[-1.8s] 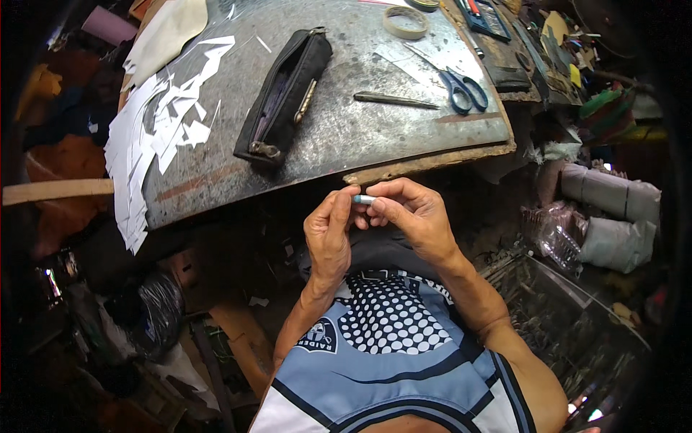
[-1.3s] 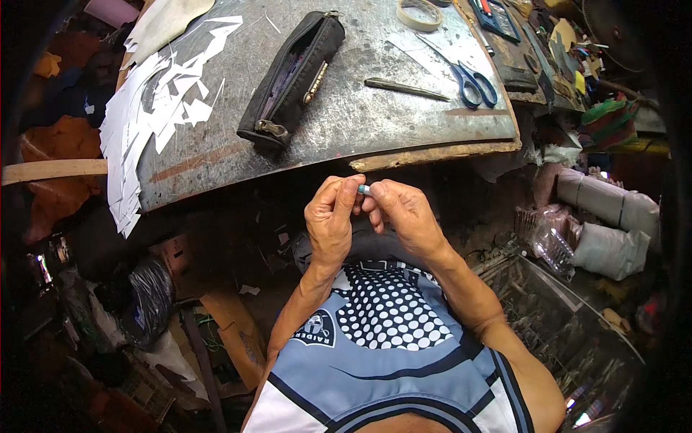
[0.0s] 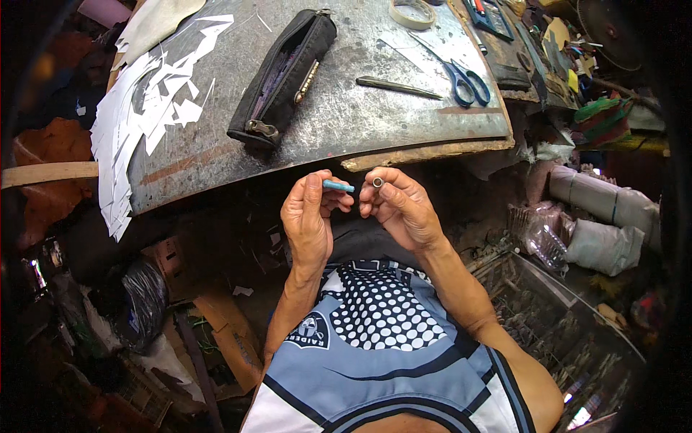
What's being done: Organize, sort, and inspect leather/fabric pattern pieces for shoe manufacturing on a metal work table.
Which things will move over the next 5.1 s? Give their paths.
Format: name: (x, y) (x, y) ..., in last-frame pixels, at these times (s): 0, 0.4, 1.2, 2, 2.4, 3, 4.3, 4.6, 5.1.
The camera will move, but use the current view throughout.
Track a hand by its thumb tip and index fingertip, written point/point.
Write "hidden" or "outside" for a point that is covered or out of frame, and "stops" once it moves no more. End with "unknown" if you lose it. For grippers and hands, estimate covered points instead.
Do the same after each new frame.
small blue knife collet: (338, 186) (344, 186) (349, 193) (362, 195) (363, 196) (372, 191) hidden hidden hidden
left hand: (311, 180)/(330, 175) (315, 180)/(335, 175) (326, 183)/(336, 185) (343, 194)/(354, 192) (339, 194)/(355, 193) (351, 199)/(366, 199) (362, 200)/(364, 207) (378, 204)/(380, 212) (443, 133)/(445, 130)
right hand: (388, 187)/(369, 175) (397, 179)/(378, 178) (366, 191)/(360, 213) (368, 204)/(366, 188) (367, 204)/(362, 186) (376, 193)/(367, 191) (483, 19)/(477, 15) (499, 14)/(491, 7) (480, 140)/(481, 105)

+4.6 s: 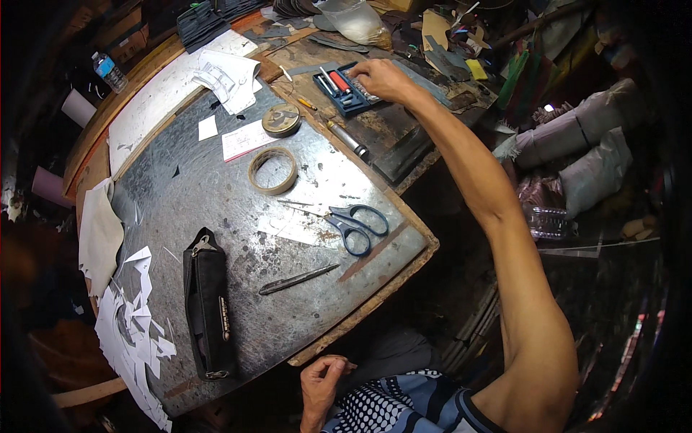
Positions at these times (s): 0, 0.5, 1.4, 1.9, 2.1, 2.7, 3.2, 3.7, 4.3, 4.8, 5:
left hand: (340, 360)/(346, 362) (343, 317)/(345, 310) (342, 317)/(336, 305) (344, 320)/(340, 307) stops
right hand: (361, 78)/(351, 73) (367, 327)/(350, 301) (357, 98)/(351, 97) (345, 73)/(336, 71) (328, 70)/(321, 65) (319, 72)/(315, 68) (322, 74)/(325, 71) (324, 68)/(323, 67) (337, 82)/(334, 83) (325, 81)/(322, 77) (322, 82)/(325, 81)

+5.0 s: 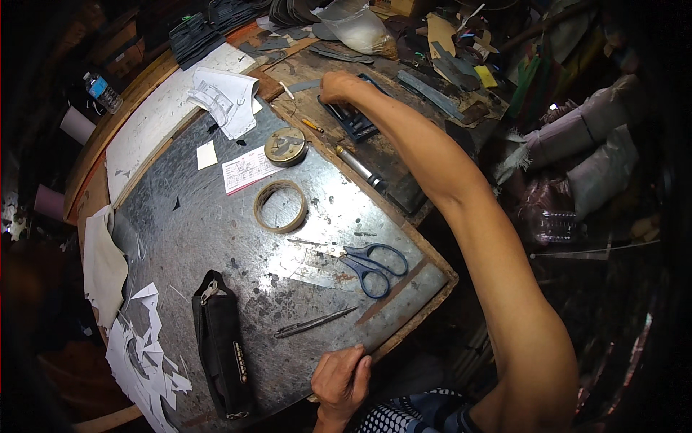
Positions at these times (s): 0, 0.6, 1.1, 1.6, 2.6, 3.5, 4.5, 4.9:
blue plastic craft knife case: (353, 115) (353, 115) (353, 115) (353, 115) (353, 115) (356, 102) (303, 365) (298, 370)
left hand: (364, 356)/(360, 346) (366, 356)/(360, 346) (361, 356)/(357, 347) (360, 355)/(359, 346) (364, 356)/(359, 347) (361, 352)/(358, 344) (304, 389)/(272, 384) (300, 384)/(272, 379)
right hand: (328, 98)/(330, 96) (361, 74)/(362, 79) (357, 95)/(356, 90) (330, 99)/(331, 98) (348, 119)/(338, 112) (383, 93)/(384, 95) (306, 306)/(295, 298) (351, 355)/(345, 350)

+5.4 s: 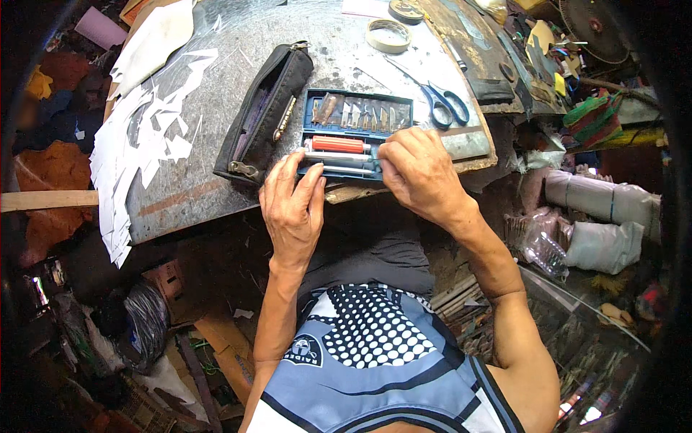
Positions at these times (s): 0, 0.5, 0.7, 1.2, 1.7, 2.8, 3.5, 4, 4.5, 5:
silver-handled craft knife: (341, 157) (340, 149) (321, 153) (330, 158) (326, 160) (320, 160) (292, 162) (284, 159) stops
left hand: (318, 182)/(315, 163) (326, 164)/(325, 145) (315, 169)/(310, 153) (325, 177)/(318, 161) (320, 180)/(314, 164) (314, 179)/(312, 159) (292, 178)/(293, 159) stops
right hand: (387, 165)/(386, 154) (392, 149)/(396, 130) (383, 167)/(390, 150) (388, 160)/(382, 145) (413, 161)/(404, 149) (386, 167)/(380, 149) (393, 166)/(371, 152) (392, 166)/(379, 152) (398, 167)/(383, 156) (419, 150)/(409, 141)

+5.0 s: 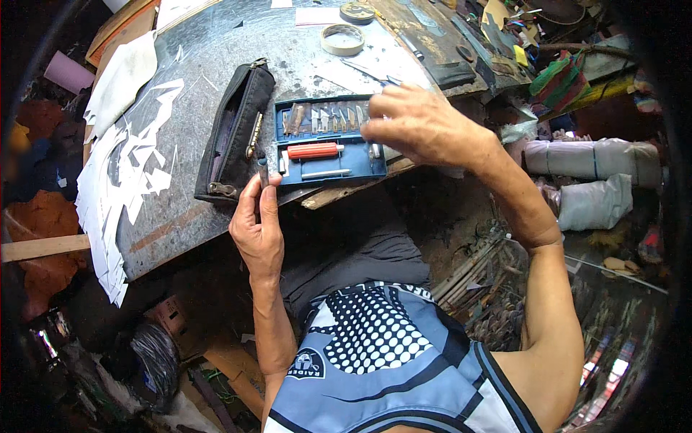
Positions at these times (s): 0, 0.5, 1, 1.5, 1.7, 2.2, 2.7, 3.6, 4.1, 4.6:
silver-handled craft knife: (264, 173) (264, 172) (266, 170) (273, 167) (273, 168) (271, 167) (283, 171) (315, 165) (324, 161) (319, 167)
left hand: (270, 189)/(265, 172) (270, 188)/(268, 171) (270, 188)/(269, 172) (274, 188)/(270, 170) (274, 188)/(270, 171) (275, 187)/(269, 170) (281, 187)/(276, 171) (295, 178)/(292, 158) (303, 168)/(306, 146) (291, 180)/(294, 161)
right hand: (389, 143)/(378, 136) (402, 151)/(383, 140) (398, 162)/(381, 149) (400, 162)/(380, 151) (396, 163)/(377, 152) (380, 163)/(378, 148) (387, 169)/(389, 153) (379, 151)/(370, 121) (362, 167)/(352, 154) (367, 171)/(352, 161)

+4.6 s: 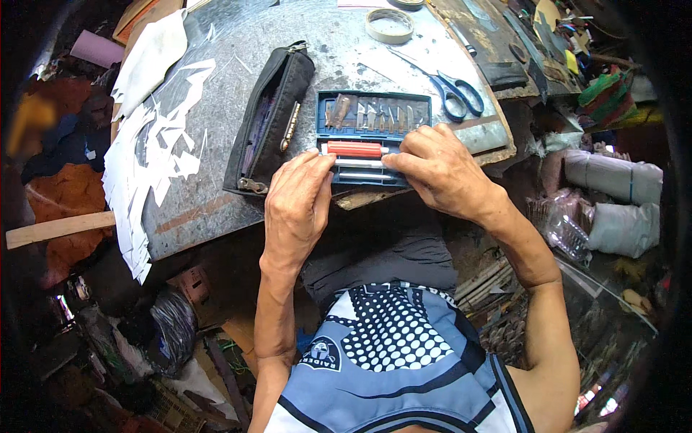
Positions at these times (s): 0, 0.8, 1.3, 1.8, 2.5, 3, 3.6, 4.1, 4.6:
blue plastic craft knife case: (372, 137) (372, 137) (372, 137) (372, 137) (378, 135) (374, 148) (372, 144) (373, 153) (411, 135)
left hand: (326, 176)/(331, 156) (361, 186)/(348, 143) (353, 178)/(317, 124) (357, 187)/(336, 139) (363, 185)/(323, 134) (363, 181)/(295, 125) (337, 173)/(315, 139) (330, 169)/(325, 141) (373, 157)/(368, 120)
right hand: (409, 173)/(393, 162) (400, 174)/(392, 148) (408, 168)/(403, 138) (423, 155)/(430, 120) (431, 111)/(436, 85) (439, 150)/(437, 126) (421, 181)/(421, 151) (458, 198)/(456, 145) (495, 134)/(477, 118)

